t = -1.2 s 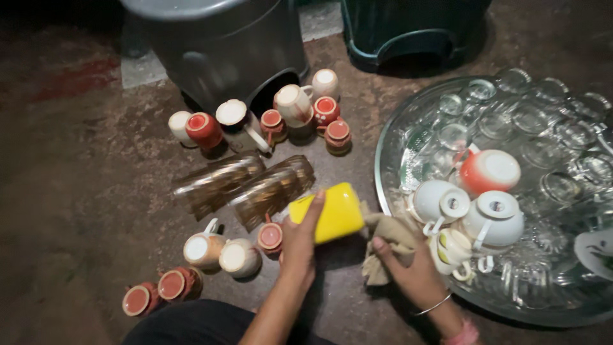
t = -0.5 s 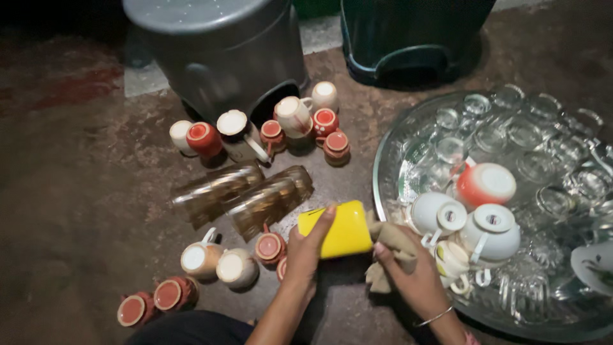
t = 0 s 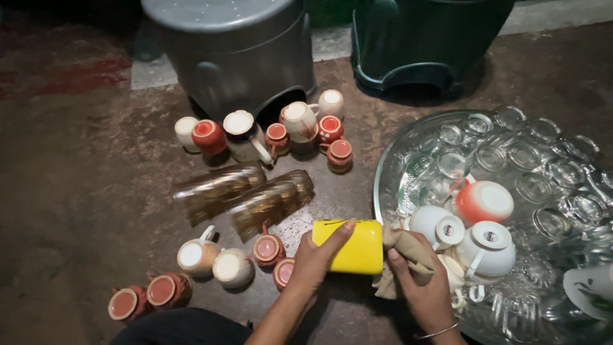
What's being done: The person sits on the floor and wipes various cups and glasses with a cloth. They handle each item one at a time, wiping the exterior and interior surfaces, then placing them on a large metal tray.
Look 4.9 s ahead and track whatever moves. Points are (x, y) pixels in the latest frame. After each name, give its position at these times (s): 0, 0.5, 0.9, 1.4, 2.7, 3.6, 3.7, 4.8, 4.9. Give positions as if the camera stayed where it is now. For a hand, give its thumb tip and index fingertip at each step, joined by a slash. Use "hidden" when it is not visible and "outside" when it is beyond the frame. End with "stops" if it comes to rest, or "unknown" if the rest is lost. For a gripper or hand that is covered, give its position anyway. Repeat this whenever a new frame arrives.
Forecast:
yellow smiley mug: (349, 246) (338, 235) (351, 243) (363, 267) (363, 236) (358, 226) (353, 224) (348, 236) (349, 236)
beige cloth: (402, 257) (395, 274) (404, 259) (384, 258) (391, 250) (389, 259) (380, 261) (376, 250) (376, 250)
left hand: (348, 225)/(354, 231) (322, 211)/(334, 216) (351, 224)/(357, 231) (384, 279)/(365, 267) (376, 269)/(372, 256) (355, 259)/(358, 251) (351, 253)/(351, 244) (339, 272)/(349, 264) (340, 272)/(349, 264)
right hand: (391, 252)/(394, 236) (383, 270)/(381, 248) (391, 250)/(397, 236) (376, 271)/(378, 237) (383, 265)/(382, 229) (384, 274)/(376, 231) (379, 281)/(367, 234) (386, 284)/(371, 227) (391, 286)/(370, 227)

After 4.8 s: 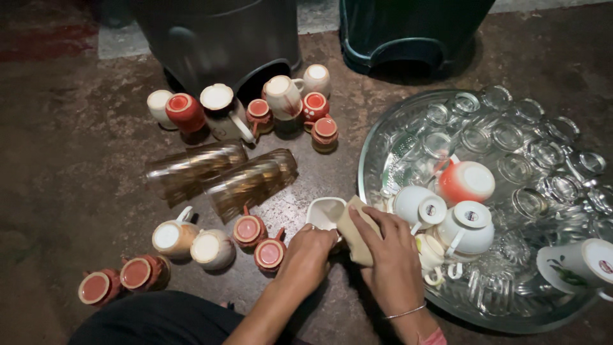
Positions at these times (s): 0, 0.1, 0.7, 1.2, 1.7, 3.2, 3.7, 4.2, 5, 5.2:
yellow smiley mug: (330, 218) (331, 218) (330, 219) (334, 221) (328, 222) (336, 260) (354, 222) (347, 229) (351, 233) (354, 234)
beige cloth: (358, 232) (358, 232) (355, 238) (381, 221) (361, 233) (377, 259) (380, 263) (375, 255) (370, 262) (380, 271)
left hand: (321, 254)/(331, 246) (321, 254)/(331, 246) (320, 255)/(333, 240) (315, 250)/(327, 239) (346, 249)/(329, 236) (341, 218)/(335, 212) (324, 192)/(335, 188) (329, 194)/(331, 190) (331, 199)/(343, 195) (336, 202)/(345, 191)
right hand: (367, 265)/(354, 209) (372, 268)/(353, 209) (372, 273)/(348, 221) (387, 251)/(371, 204) (349, 244)/(355, 213) (367, 228)/(348, 228) (387, 219)/(365, 217) (365, 249)/(353, 229) (338, 272)/(336, 243) (382, 232)/(354, 219)

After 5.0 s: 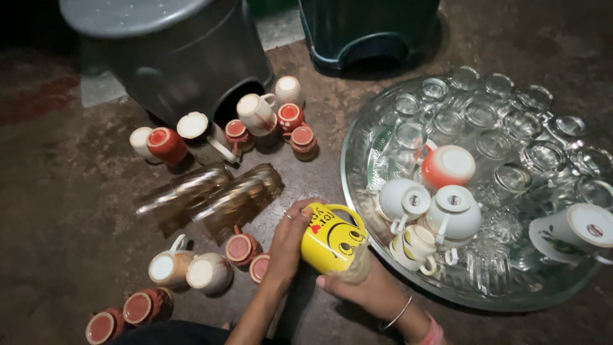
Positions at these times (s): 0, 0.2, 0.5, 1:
beige cloth: (355, 266) (364, 274) (346, 263) (344, 271)
right hand: (324, 282)/(320, 254) (358, 235)/(334, 226) (318, 267)/(318, 243) (319, 279)/(315, 257)

